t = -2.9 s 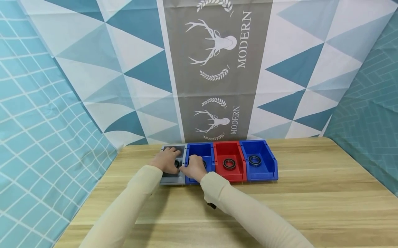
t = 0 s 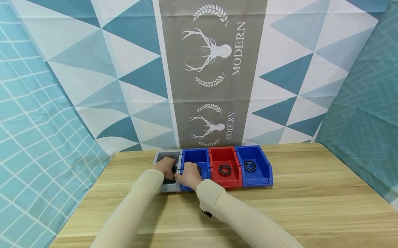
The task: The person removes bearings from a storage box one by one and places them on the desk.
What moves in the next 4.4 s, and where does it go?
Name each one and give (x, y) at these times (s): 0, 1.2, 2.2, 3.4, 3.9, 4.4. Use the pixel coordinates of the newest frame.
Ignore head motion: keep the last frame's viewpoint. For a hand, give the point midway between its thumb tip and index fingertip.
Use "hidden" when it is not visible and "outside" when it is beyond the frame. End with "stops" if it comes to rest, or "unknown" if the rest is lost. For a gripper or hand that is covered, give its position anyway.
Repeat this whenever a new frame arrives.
black and silver ball bearing: (174, 169) (170, 170) (168, 173) (163, 190) (162, 200) (161, 211)
left hand: (170, 174) (166, 176) (166, 177) (162, 195) (161, 205) (160, 218)

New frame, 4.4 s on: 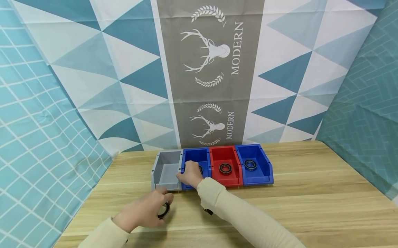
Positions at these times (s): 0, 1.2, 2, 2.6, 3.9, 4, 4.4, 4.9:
black and silver ball bearing: (162, 209) (162, 225) (164, 224) (160, 225) stops
black and silver ball bearing: (200, 169) (200, 169) (200, 169) (200, 169) (200, 169) (200, 169) (194, 171) (193, 173)
left hand: (161, 216) (161, 233) (161, 230) (166, 210) (178, 169) stops
right hand: (176, 176) (176, 175) (177, 172) (177, 175) (188, 170) stops

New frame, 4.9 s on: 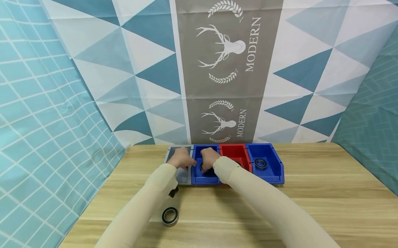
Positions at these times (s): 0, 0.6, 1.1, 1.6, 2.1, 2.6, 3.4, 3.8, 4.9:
right hand: (198, 167) (200, 168) (200, 170) (201, 169) (199, 169) (199, 169) (198, 167) (198, 169) (197, 180)

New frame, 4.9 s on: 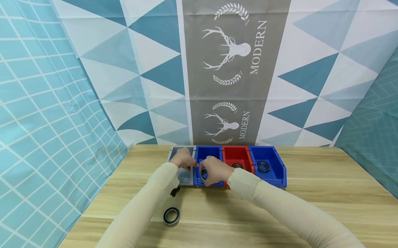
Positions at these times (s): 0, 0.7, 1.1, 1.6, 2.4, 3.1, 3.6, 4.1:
black and silver ball bearing: (206, 175) (204, 186) (203, 193) (203, 200) (203, 213) (204, 218) stops
right hand: (199, 181) (197, 191) (196, 199) (196, 206) (196, 220) stops

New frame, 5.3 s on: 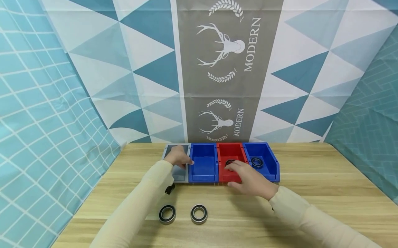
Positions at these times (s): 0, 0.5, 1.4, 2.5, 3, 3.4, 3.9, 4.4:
left hand: (184, 161) (185, 161) (185, 161) (185, 164) (186, 164) (187, 165) (188, 165) (193, 161)
right hand: (223, 179) (233, 165) (243, 159) (244, 162) stops

